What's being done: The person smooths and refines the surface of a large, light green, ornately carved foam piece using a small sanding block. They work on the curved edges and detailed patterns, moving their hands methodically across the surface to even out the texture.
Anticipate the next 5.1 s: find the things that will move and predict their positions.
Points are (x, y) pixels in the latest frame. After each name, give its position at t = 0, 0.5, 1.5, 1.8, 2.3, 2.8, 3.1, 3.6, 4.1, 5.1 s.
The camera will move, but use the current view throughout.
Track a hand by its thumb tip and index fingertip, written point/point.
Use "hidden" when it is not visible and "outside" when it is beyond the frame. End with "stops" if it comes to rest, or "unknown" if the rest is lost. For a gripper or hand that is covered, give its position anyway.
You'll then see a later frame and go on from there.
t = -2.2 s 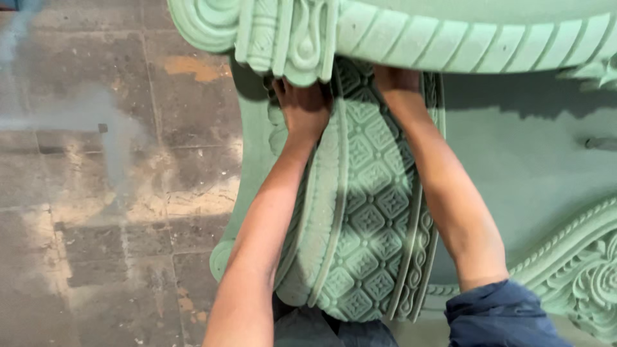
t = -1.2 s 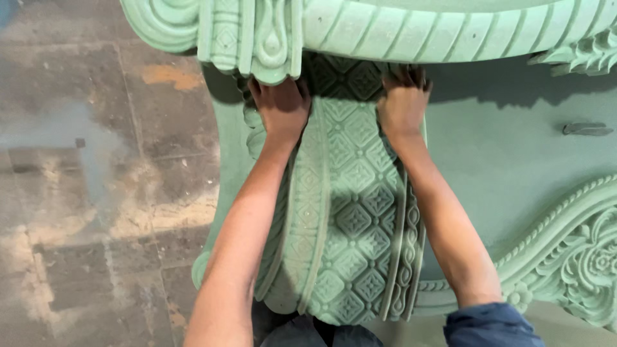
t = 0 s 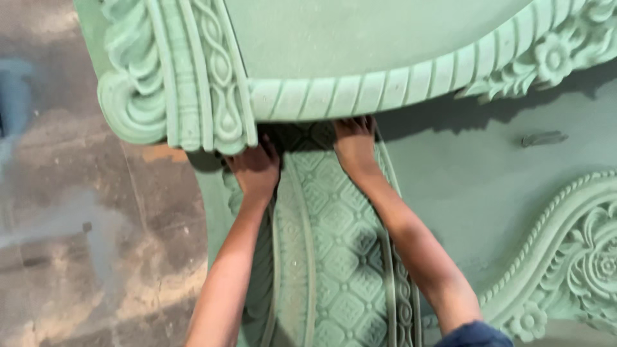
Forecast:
small dark gray sanding pad: hidden hidden (367, 144) (357, 194) (351, 163) (343, 163) (335, 158) (322, 151) (309, 144) hidden
left hand: (270, 140)/(256, 141) (269, 143)/(255, 139) (271, 147)/(259, 142) (270, 146)/(258, 140) (271, 146)/(256, 143) (274, 149)/(260, 143) (270, 148)/(259, 142) (267, 144)/(257, 147) (270, 137)/(255, 125) (292, 128)/(290, 121)
right hand: (347, 136)/(341, 118) (345, 138)/(337, 124) (339, 157)/(342, 134) (334, 216)/(334, 187) (351, 174)/(344, 156) (341, 195)/(342, 172) (313, 143)/(319, 120) (302, 140)/(320, 119) (296, 164)/(301, 147) (341, 175)/(342, 169)

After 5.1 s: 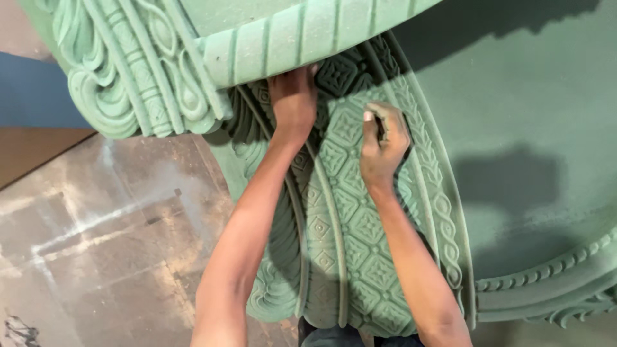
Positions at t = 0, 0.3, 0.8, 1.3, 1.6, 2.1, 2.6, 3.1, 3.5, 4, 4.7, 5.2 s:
small dark gray sanding pad: hidden hidden hidden hidden hidden hidden (286, 77) (313, 105) (313, 110) (332, 101) (328, 109) (330, 56)
left hand: (313, 69)/(309, 61) (315, 78)/(316, 51) (309, 76)/(314, 48) (337, 30)/(334, 16) (343, 31)/(345, 20) (314, 66)/(322, 47) (296, 99)/(300, 96) (322, 109)/(327, 96) (323, 124)/(328, 111) (332, 110)/(329, 106) (326, 127)/(331, 108) (337, 96)/(341, 85)
right hand: (373, 111)/(375, 103) (389, 104)/(386, 98) (399, 105)/(390, 96) (397, 103)/(390, 94) (393, 102)/(386, 95) (396, 104)/(389, 96) (399, 106)/(391, 97) (400, 106)/(392, 95) (404, 104)/(394, 93) (409, 100)/(399, 88) (409, 99)/(399, 88) (433, 107)/(415, 87)

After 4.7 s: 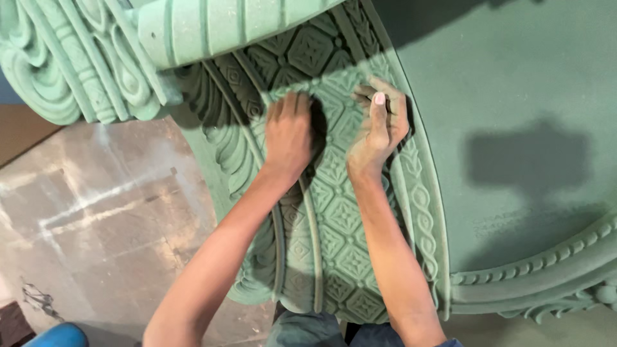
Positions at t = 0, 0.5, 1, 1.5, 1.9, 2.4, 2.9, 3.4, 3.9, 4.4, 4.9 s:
small dark gray sanding pad: (303, 99) (308, 41) (335, 117) (365, 112) (335, 147) (339, 200) (363, 168) (379, 147) (365, 161) (333, 213) (345, 207)
left hand: (301, 119)/(306, 99) (317, 84)/(320, 72) (326, 130)/(331, 112) (352, 141)/(357, 127) (326, 184)/(329, 167) (336, 208)/(341, 186) (355, 199)/(360, 182) (375, 166)/(379, 149) (366, 181)/(368, 173) (338, 226)/(340, 210) (342, 225)/(346, 210)
right hand: (382, 91)/(373, 77) (405, 100)/(389, 77) (502, 97)/(475, 69) (500, 96)/(475, 71) (498, 99)/(473, 72) (501, 96)/(480, 67) (503, 98)/(478, 67) (501, 103)/(477, 67) (491, 99)/(471, 84) (460, 99)/(446, 80) (435, 193)/(439, 184)

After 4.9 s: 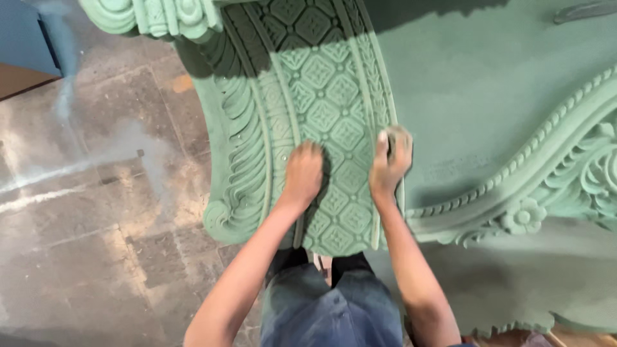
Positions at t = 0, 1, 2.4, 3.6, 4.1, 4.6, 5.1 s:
small dark gray sanding pad: (315, 148) (318, 186) (314, 192) (336, 170) (371, 131) (348, 149) (341, 202)
left hand: (311, 163)/(315, 151) (314, 198)/(316, 188) (316, 200)/(316, 192) (344, 170)/(345, 157) (361, 145)/(364, 135) (344, 170)/(351, 156) (343, 216)/(347, 202)
right hand: (384, 131)/(387, 127) (385, 166)/(393, 160) (370, 182)/(378, 176) (369, 180)/(379, 170) (372, 179)/(383, 171) (388, 182)/(384, 171) (393, 183)/(389, 170)

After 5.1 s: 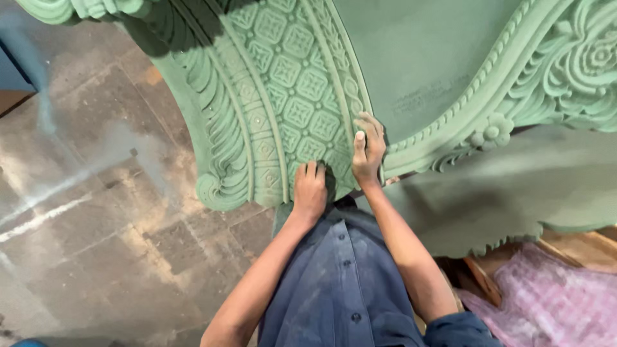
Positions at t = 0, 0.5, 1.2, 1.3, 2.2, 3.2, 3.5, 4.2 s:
small dark gray sanding pad: (321, 168) (331, 154) (343, 134) (344, 127) (334, 117) (315, 165) (315, 159) (308, 157)
left hand: (326, 181)/(327, 166) (330, 166)/(333, 153) (340, 150)/(343, 139) (341, 147)/(343, 136) (339, 138)/(335, 128) (313, 180)/(314, 166) (313, 175)/(314, 163) (315, 173)/(315, 163)
right hand: (360, 137)/(357, 127) (364, 149)/(377, 131) (366, 148)/(376, 134) (366, 149)/(376, 137) (353, 145)/(362, 133) (362, 133)/(372, 123) (362, 131)/(373, 121) (358, 131)/(368, 120)

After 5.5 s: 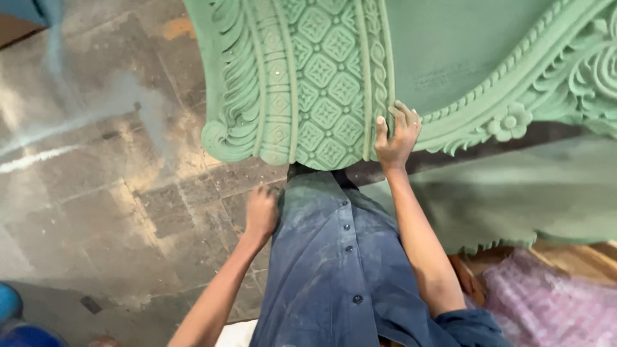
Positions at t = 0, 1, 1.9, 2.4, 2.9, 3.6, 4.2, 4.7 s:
small dark gray sanding pad: (273, 192) (361, 140) (334, 145) (343, 163) (333, 171) (328, 160) (326, 155) (307, 131)
left hand: (278, 193)/(280, 182) (359, 154)/(362, 146) (300, 149)/(302, 136) (291, 157)/(292, 148) (291, 166)/(293, 164) (285, 160)/(286, 159) (285, 163)/(286, 162) (270, 151)/(271, 148)
right hand: (379, 115)/(390, 106) (390, 119)/(397, 112) (336, 152)/(336, 147) (340, 169)/(346, 164) (335, 161)/(337, 158) (325, 163)/(326, 158) (324, 163)/(323, 157) (305, 136)/(306, 134)

